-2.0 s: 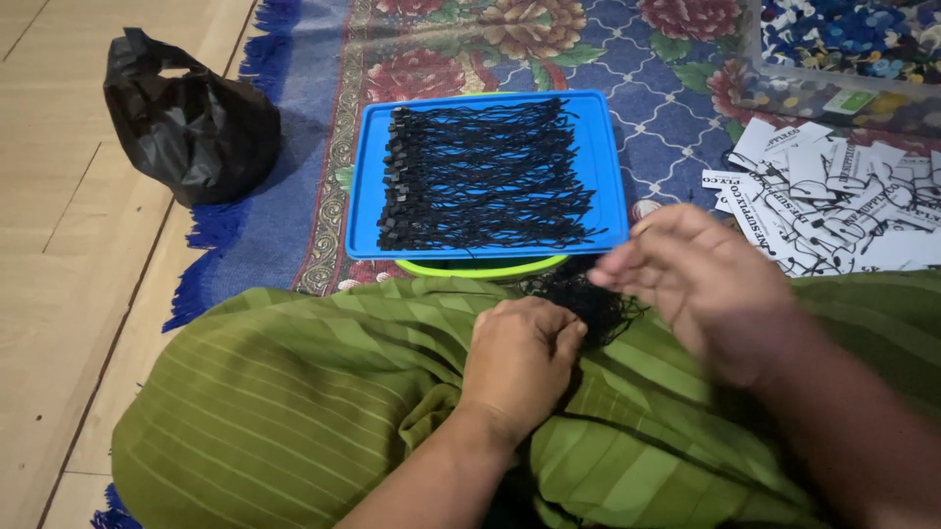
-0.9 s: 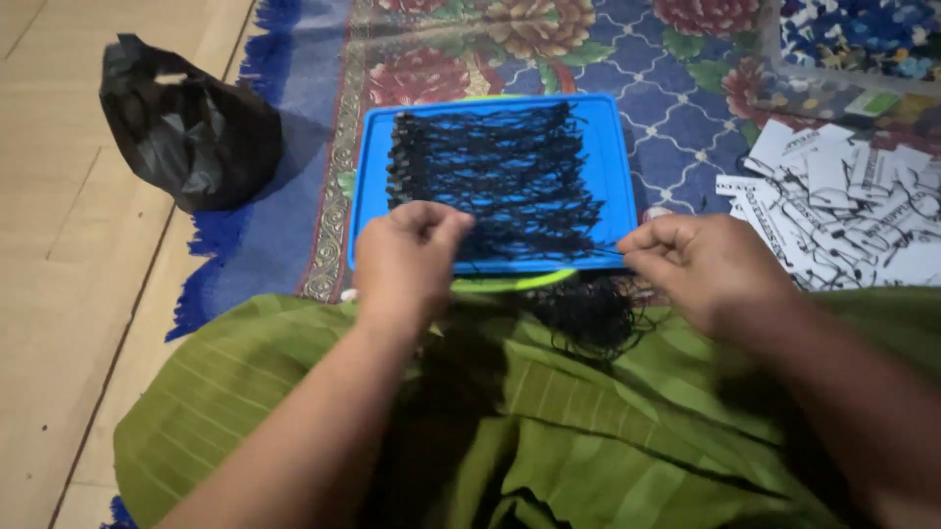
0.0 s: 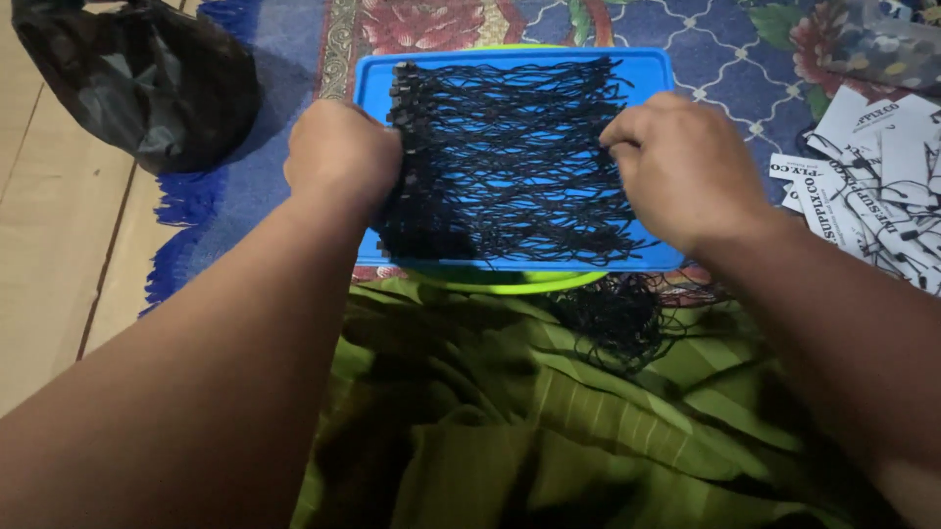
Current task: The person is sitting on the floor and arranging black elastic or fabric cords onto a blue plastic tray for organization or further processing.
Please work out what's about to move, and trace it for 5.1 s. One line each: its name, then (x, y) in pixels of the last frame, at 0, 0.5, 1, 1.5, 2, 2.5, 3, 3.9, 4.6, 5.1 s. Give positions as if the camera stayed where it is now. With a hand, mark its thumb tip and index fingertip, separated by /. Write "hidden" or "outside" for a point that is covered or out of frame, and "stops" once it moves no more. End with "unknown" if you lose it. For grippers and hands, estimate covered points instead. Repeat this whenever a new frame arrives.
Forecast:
tangled bunch of black cords: (615, 316) (615, 316) (623, 317) (630, 346) (609, 328) (618, 321) stops
black cord with plastic tab: hidden hidden hidden hidden (667, 376) (671, 382) (647, 312) (507, 157) (508, 150) hidden
left hand: (373, 142)/(374, 151) (453, 206)/(450, 212) (654, 423)/(678, 396) (629, 422)/(620, 428) (670, 474)/(653, 483) (644, 422)/(650, 426) (541, 329)/(552, 340) (386, 160)/(390, 156) (374, 144)/(377, 150) (592, 324)/(599, 315)
right hand: (628, 147)/(613, 147) (695, 347)/(678, 340) (682, 398)/(673, 414) (730, 353)/(712, 363) (690, 390)/(663, 394) (716, 336)/(679, 339) (774, 281)/(755, 272) (643, 173)/(631, 170) (685, 169)/(674, 146) (646, 369)/(647, 371)

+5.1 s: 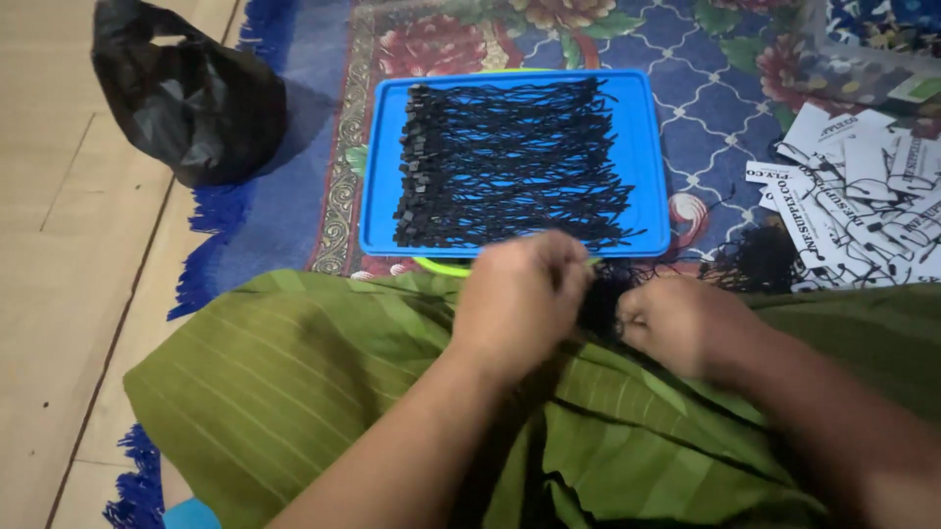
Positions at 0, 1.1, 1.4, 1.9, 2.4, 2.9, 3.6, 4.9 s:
tangled bunch of black cords: (603, 298) (600, 306) (604, 299) (606, 307) (621, 324) (615, 305) stops
black cord with plastic tab: hidden hidden hidden hidden (627, 332) (628, 364) (566, 247) hidden
left hand: (576, 277)/(583, 272) (603, 361)/(605, 351) (602, 365)/(606, 358) (575, 355)/(581, 349) (603, 359)/(609, 362) (624, 374)/(612, 272) (468, 249)/(467, 245) (509, 234)/(518, 232)
right hand: (630, 337)/(632, 341) (637, 356)/(615, 331) (624, 344)/(609, 340) (631, 367)/(630, 382) (654, 322)/(639, 332) (645, 363)/(634, 374) (676, 260)/(664, 253) (698, 287)/(693, 303)

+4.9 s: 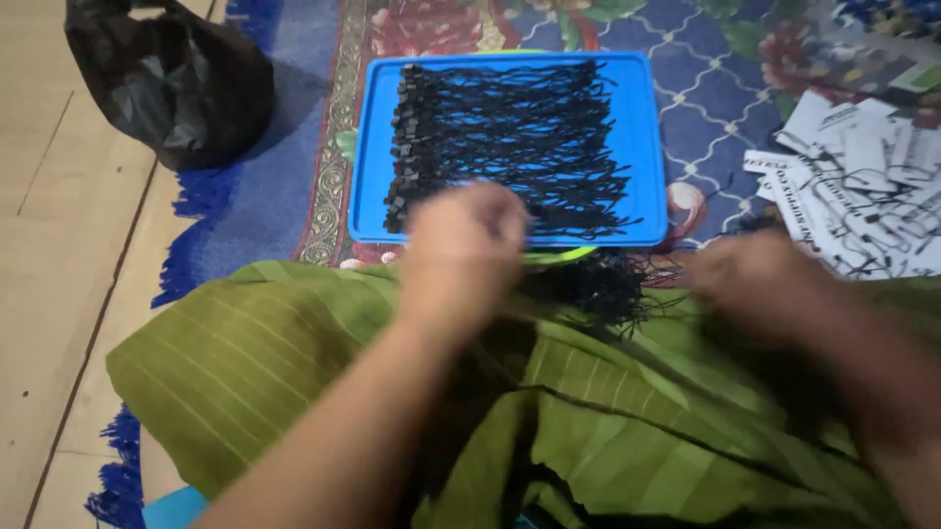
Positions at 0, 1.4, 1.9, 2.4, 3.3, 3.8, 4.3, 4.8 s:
tangled bunch of black cords: (595, 288) (595, 288) (595, 288) (595, 288) (595, 288) (595, 288) (624, 302) (625, 289)
black cord with plastic tab: hidden hidden (580, 274) (553, 231) (510, 147) hidden hidden hidden
left hand: (508, 223)/(517, 221) (603, 346)/(610, 332) (503, 272)/(506, 262) (428, 220)/(434, 205) (396, 151)/(398, 149) (549, 244)/(564, 238) (601, 351)/(604, 335) (619, 350)/(628, 346)
right hand: (700, 277)/(695, 292) (622, 373)/(575, 290) (672, 293)/(652, 295) (684, 250)/(677, 254) (623, 156)/(615, 147) (649, 333)/(651, 302) (666, 324)/(662, 334) (665, 346)/(655, 357)

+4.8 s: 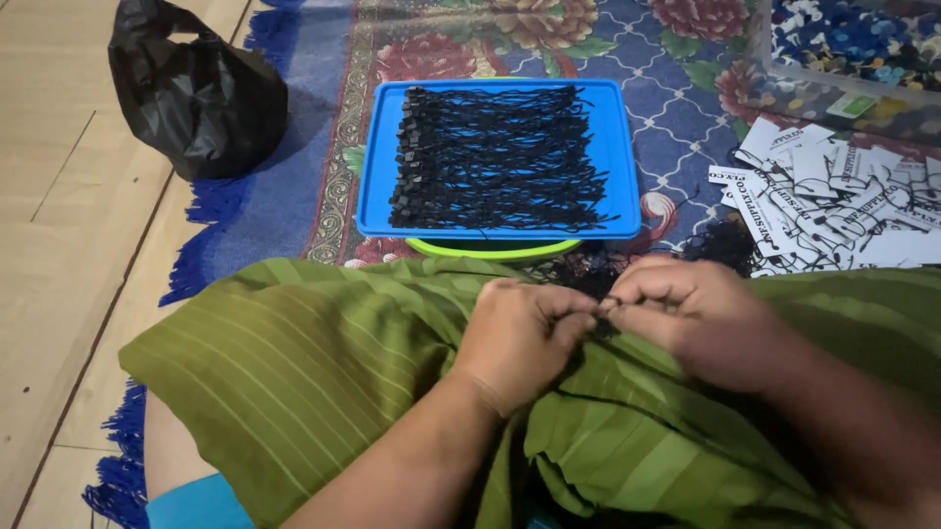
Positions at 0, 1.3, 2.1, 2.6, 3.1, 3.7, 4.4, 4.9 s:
black cord with plastic tab: (603, 309) (557, 225) (493, 172) (501, 179) hidden hidden hidden hidden
left hand: (579, 318)/(587, 316) (461, 226)/(455, 228) (388, 180)/(396, 169) (407, 186)/(409, 177) (595, 315)/(582, 306) (563, 295)/(572, 277) (593, 306)/(601, 307) (602, 269)/(613, 272)
right hand: (620, 318)/(613, 330) (671, 233)/(663, 233) (602, 176)/(588, 172) (619, 186)/(611, 173) (619, 321)/(613, 320) (648, 285)/(632, 282) (608, 335)/(569, 258) (612, 335)/(581, 313)

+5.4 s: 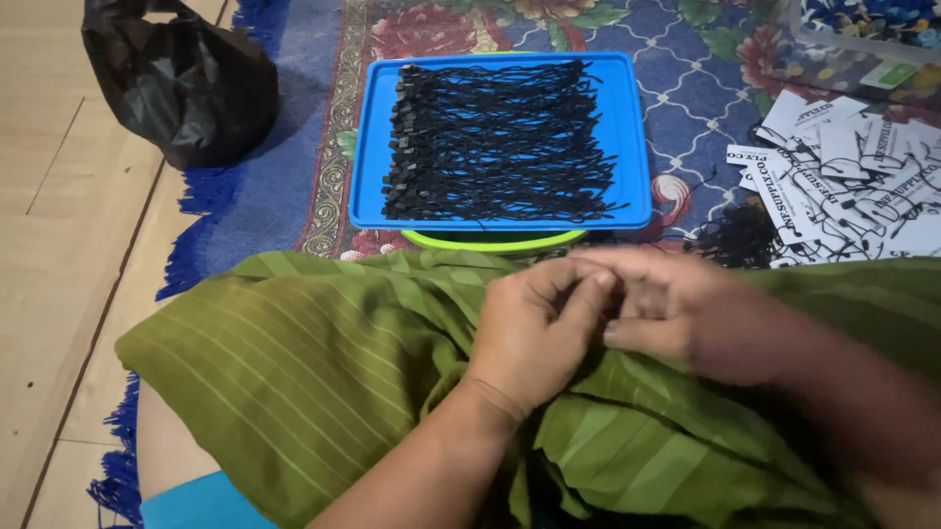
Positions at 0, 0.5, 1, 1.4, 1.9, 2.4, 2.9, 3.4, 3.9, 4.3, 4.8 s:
tangled bunch of black cords: hidden (597, 275) (588, 261) (601, 261) (601, 261) (601, 261) (601, 261) (602, 270) (604, 295) (600, 293) (588, 271)
black cord with plastic tab: (594, 273) (586, 263) (599, 280) (587, 259) (556, 205) (501, 178) (511, 176) hidden hidden hidden hidden
left hand: (597, 289)/(609, 288) (506, 253)/(510, 259) (598, 315)/(585, 308) (546, 277)/(552, 276) (438, 212)/(441, 207) (399, 181)/(402, 169) (401, 192)/(409, 170) (588, 315)/(582, 294) (562, 286)/(574, 272) (547, 301)/(556, 287) (542, 289)/(546, 285)
right hand: (616, 343)/(570, 267) (671, 287)/(670, 310) (602, 288)/(586, 296) (640, 243)/(620, 238) (680, 202)/(672, 193) (607, 188)/(606, 193) (651, 184)/(640, 173) (615, 315)/(606, 312) (664, 316)/(632, 273) (640, 286)/(628, 279) (625, 297)/(616, 300)

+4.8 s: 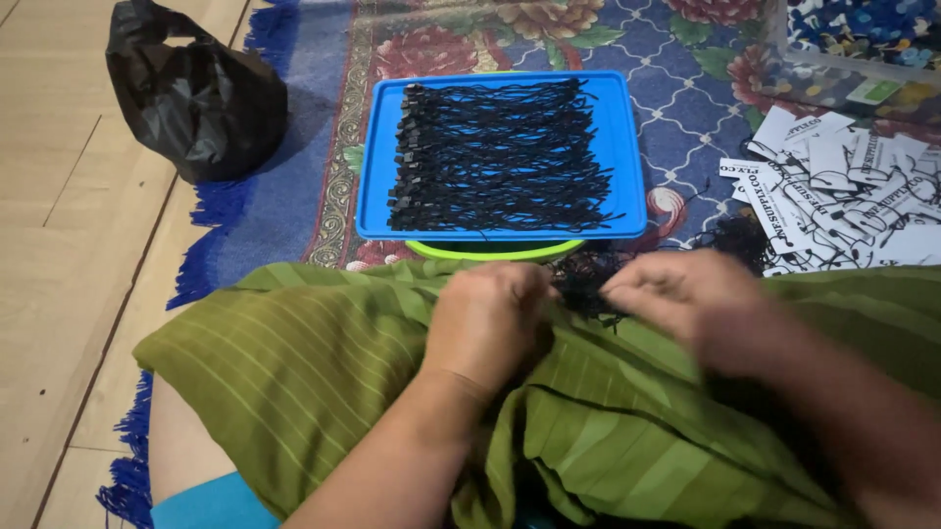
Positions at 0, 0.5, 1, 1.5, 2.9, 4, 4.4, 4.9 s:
tangled bunch of black cords: (585, 279) (612, 282) (612, 282) (612, 282) (596, 269) (600, 277) stops
black cord with plastic tab: (579, 291) (569, 250) (512, 156) (507, 139) hidden hidden hidden hidden
black cord with plastic tab: hidden hidden hidden hidden (601, 303) (544, 219) (510, 161) (498, 135)
left hand: (539, 296)/(543, 292) (470, 251)/(461, 250) (398, 153)/(400, 161) (398, 135)/(396, 145) (587, 311)/(591, 309) (439, 211)/(444, 207) (405, 158)/(411, 154) (408, 128)/(411, 136)
right hand: (620, 304)/(611, 307) (681, 256)/(678, 258) (622, 167)/(620, 163) (609, 144)/(601, 139) (607, 314)/(606, 314) (657, 232)/(650, 236) (617, 179)/(616, 178) (596, 140)/(588, 136)

